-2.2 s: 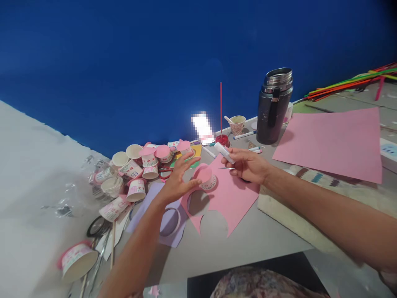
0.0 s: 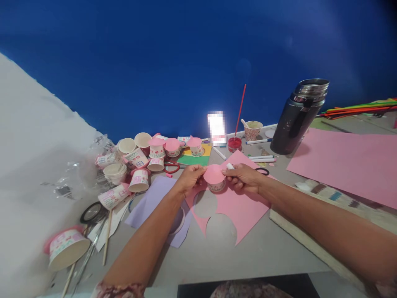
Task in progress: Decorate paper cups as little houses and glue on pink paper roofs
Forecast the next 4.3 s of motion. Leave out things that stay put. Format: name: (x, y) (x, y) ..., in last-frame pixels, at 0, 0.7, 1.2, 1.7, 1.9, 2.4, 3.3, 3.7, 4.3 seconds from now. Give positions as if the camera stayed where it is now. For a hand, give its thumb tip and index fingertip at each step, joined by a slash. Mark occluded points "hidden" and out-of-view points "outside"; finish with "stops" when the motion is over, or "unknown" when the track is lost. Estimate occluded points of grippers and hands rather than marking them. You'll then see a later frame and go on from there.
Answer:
left hand: (212, 166)/(202, 174) (214, 177)/(214, 163) (214, 176)/(213, 164) (213, 177)/(213, 165) (216, 179)/(215, 165) (211, 174)/(209, 162) (214, 176)/(208, 157) (215, 176)/(214, 165) (215, 177)/(213, 165)
right hand: (218, 173)/(229, 174) (222, 173)/(220, 166) (220, 177)/(217, 167) (219, 178)/(215, 168) (219, 178)/(215, 167) (220, 174)/(218, 165) (223, 170)/(220, 164) (221, 173)/(218, 166) (220, 176)/(216, 169)

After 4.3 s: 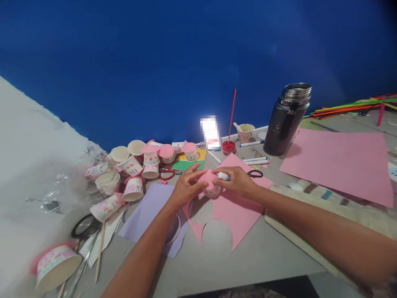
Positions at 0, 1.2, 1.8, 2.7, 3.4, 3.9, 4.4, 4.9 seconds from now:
decorated paper cup with pink roof: (210, 184) (210, 184) (210, 186) (187, 174) (147, 188) (176, 159) (149, 146) (127, 136)
small white glue bottle: (223, 176) (225, 165) (233, 163) (229, 174) (223, 181) (222, 183) stops
left hand: (209, 182)/(208, 170) (201, 168)/(199, 166) (208, 194)/(199, 160) (182, 171)/(186, 159) (155, 191)/(132, 174) (181, 162)/(164, 147) unknown
right hand: (214, 181)/(211, 174) (214, 169)/(215, 165) (222, 166)/(222, 163) (223, 177)/(220, 169) (223, 185)/(216, 176) (222, 187)/(214, 176) stops

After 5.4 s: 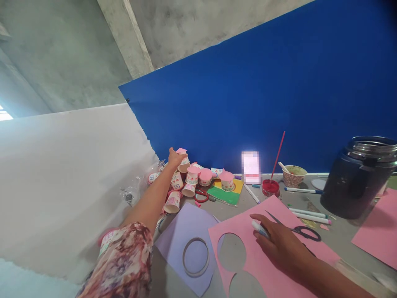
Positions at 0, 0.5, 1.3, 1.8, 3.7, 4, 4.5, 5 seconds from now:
small white glue bottle: (259, 228) (259, 228) (278, 199) (310, 188) (300, 196) stops
right hand: (257, 231)/(250, 217) (258, 232)/(250, 217) (271, 201)/(272, 194) (303, 188)/(301, 186) (264, 246)/(266, 253) (265, 243)/(264, 248) (266, 242)/(262, 244) (268, 244)/(264, 245)

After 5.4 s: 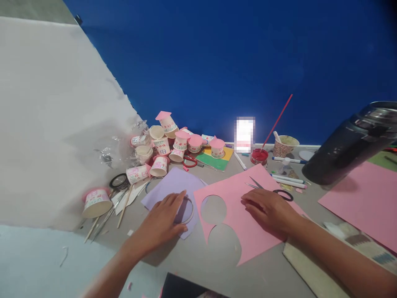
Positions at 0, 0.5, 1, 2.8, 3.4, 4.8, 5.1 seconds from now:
thin tape ring: (182, 210) (177, 202) (172, 196) stops
left hand: (180, 225)/(185, 194) (192, 210)/(196, 186) (212, 202)/(214, 193) unknown
right hand: (247, 204)/(243, 204) (247, 203)/(243, 204) (248, 205)/(242, 205) (248, 204)/(242, 204) (248, 201)/(243, 200) (301, 162)/(298, 175) (293, 173)/(305, 185)

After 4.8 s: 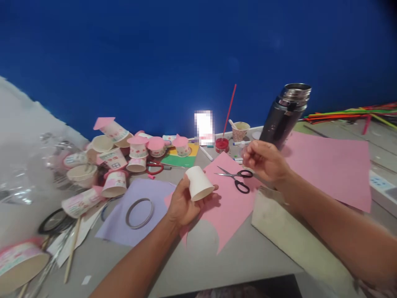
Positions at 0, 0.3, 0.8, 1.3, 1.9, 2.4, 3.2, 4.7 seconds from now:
plain white paper cup: (199, 183) (202, 183) (205, 188) (213, 200) (211, 196) (208, 190) (209, 197) (204, 185)
white marker with pink tip: (248, 162) (248, 162) (248, 162) (248, 161) (249, 161) (226, 169) (225, 182) (244, 176)
pink marker cap: hidden hidden hidden hidden (235, 158) (210, 163) (204, 185) (188, 175)
left hand: (191, 173)/(204, 172) (198, 179)/(204, 172) (203, 181)/(210, 176) (214, 194)/(220, 188) (210, 191)/(216, 187) (213, 200)/(209, 178) (206, 189)/(213, 181) (198, 183)/(205, 176)
right hand: (248, 144)/(250, 155) (247, 154)/(258, 162) (269, 157)/(275, 164) (257, 163)/(256, 163) (260, 164)/(262, 167) (234, 163)/(232, 167) (232, 187)/(227, 179) (239, 175)/(239, 174)

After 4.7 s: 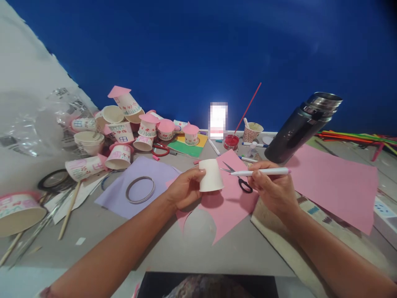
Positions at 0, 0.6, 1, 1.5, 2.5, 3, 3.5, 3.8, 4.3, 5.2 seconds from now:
plain white paper cup: (210, 175) (214, 181) (214, 179) (214, 179) (214, 181) (214, 180) (215, 181) (215, 180) (215, 184) (214, 184)
white marker with pink tip: (261, 172) (252, 186) (251, 187) (251, 187) (252, 187) (253, 190) (254, 190) (254, 195) (252, 193) (249, 199)
left hand: (206, 171)/(212, 167) (211, 176)/(219, 173) (211, 175)/(217, 174) (211, 175)/(218, 172) (211, 176)/(219, 172) (210, 179)/(217, 171) (210, 179)/(216, 171) (211, 178)/(217, 173) (212, 180)/(218, 176) (212, 179)/(214, 177)
right hand: (252, 171)/(250, 171) (239, 187)/(239, 186) (237, 189)/(237, 188) (237, 189)/(237, 188) (239, 189)/(238, 187) (240, 192)/(239, 189) (240, 190)/(239, 188) (239, 198)/(238, 194) (239, 194)/(238, 193) (237, 199)/(233, 200)

